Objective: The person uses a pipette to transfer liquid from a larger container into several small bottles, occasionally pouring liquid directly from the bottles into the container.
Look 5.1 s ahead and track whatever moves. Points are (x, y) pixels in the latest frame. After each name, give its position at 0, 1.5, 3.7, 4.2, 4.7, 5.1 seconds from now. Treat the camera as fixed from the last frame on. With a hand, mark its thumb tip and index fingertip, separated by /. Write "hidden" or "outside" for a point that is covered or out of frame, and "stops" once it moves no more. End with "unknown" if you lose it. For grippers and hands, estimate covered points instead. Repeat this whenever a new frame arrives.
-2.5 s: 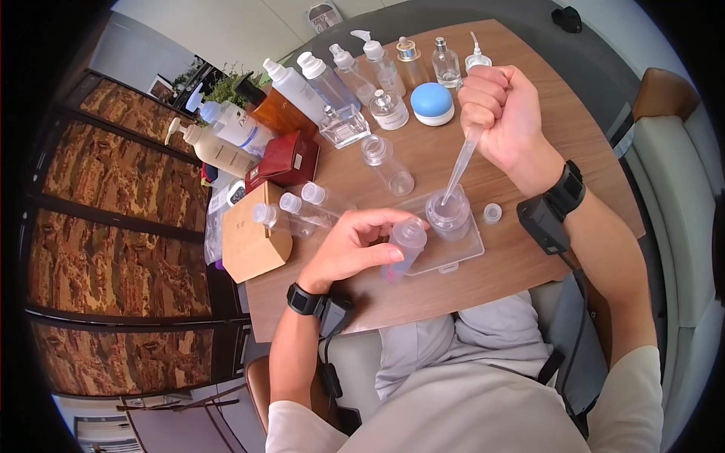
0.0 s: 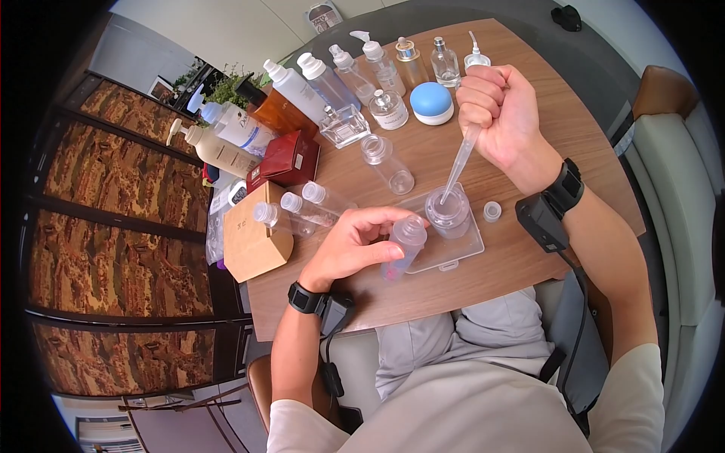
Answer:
clear plastic pipette: (468, 144) (456, 148) (443, 169) (448, 167) (486, 130) (458, 162)
small frosted bottle with pink print: (403, 248) (392, 259) stops
right hand: (487, 71)/(506, 89) (463, 64)/(491, 89) (470, 70)/(494, 117) (470, 66)/(497, 113) (505, 35)/(531, 77) (469, 51)/(497, 105)

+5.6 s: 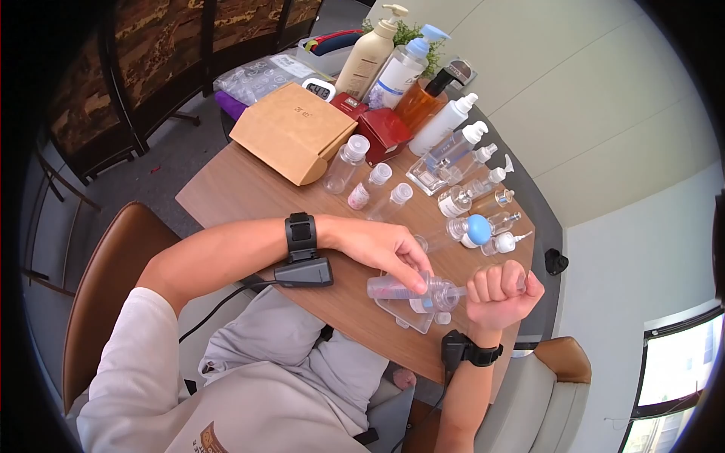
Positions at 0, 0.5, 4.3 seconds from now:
right hand: (534, 272)/(510, 296) (531, 272)/(505, 293) (512, 266)/(493, 294)

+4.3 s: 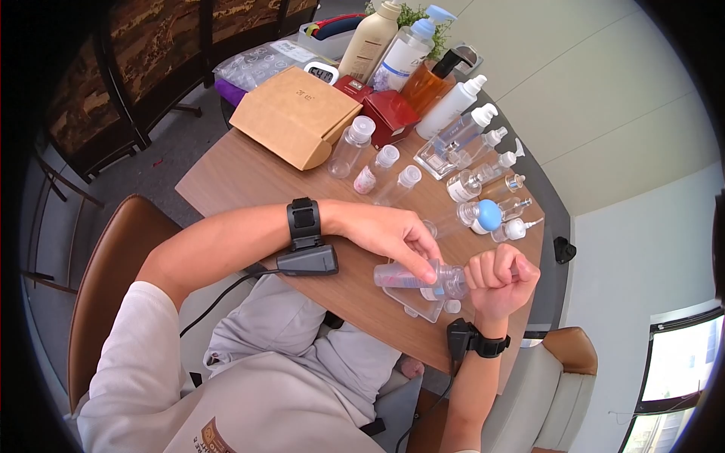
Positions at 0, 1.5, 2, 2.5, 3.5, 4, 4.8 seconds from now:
clear plastic pipette: (467, 276) (465, 275) (464, 276) (482, 277) (509, 278) (516, 277) (519, 274)

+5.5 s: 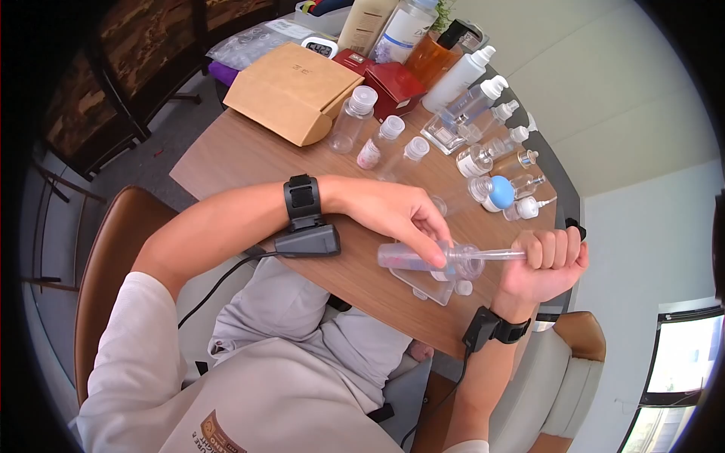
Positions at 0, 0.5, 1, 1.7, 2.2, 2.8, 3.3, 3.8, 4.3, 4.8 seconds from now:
small translucent bottle cap: (463, 288) (463, 288) (463, 288) (463, 288) (463, 288) (463, 288) (463, 288) (463, 288) (463, 288) (483, 293)
right hand: (587, 242)/(565, 264) (589, 245)/(563, 266) (589, 245)/(564, 266) (592, 242)/(576, 266) (571, 227)/(553, 238) (499, 208)/(476, 197) (484, 211)/(461, 202) (486, 211)/(461, 202) (501, 257)/(490, 243) (482, 305)/(483, 295)

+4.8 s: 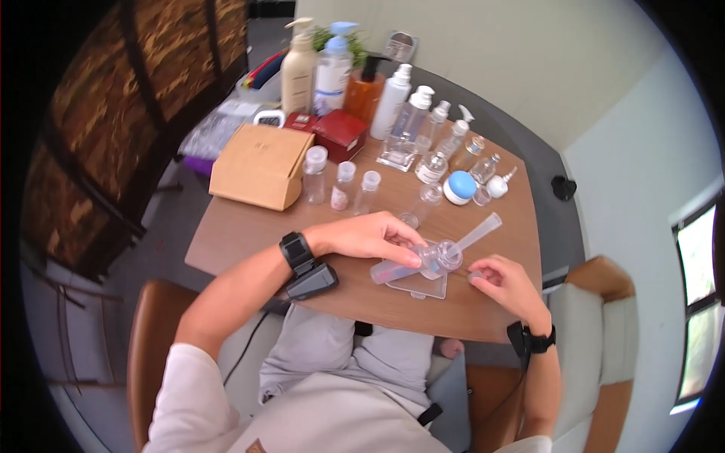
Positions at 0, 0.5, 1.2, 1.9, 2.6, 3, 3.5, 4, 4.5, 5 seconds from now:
small frosted bottle with pink print: (401, 266) (397, 270) (389, 273) (387, 274) (386, 275) (388, 267) (428, 179) (394, 186) (394, 198) (401, 197)
small translucent bottle cap: (476, 276) (498, 257) (432, 258) (426, 263) (421, 262) (424, 254) (467, 158) (404, 172) (402, 187) (406, 185)
left hand: (417, 261)/(424, 253) (404, 275)/(430, 257) (402, 275)/(421, 268) (402, 279)/(421, 271) (401, 280)/(419, 272) (406, 267)/(418, 265) (414, 258)/(396, 277) (376, 313)/(373, 313) (380, 312)/(377, 313) (382, 307)/(377, 308)
right hand: (475, 286)/(473, 277) (503, 259)/(499, 237) (433, 268)/(433, 246) (428, 278)/(434, 253) (418, 273)/(430, 257) (425, 262)/(432, 250) (475, 166)/(470, 149) (413, 174)/(418, 167) (410, 192)/(418, 181) (481, 140)/(484, 145)

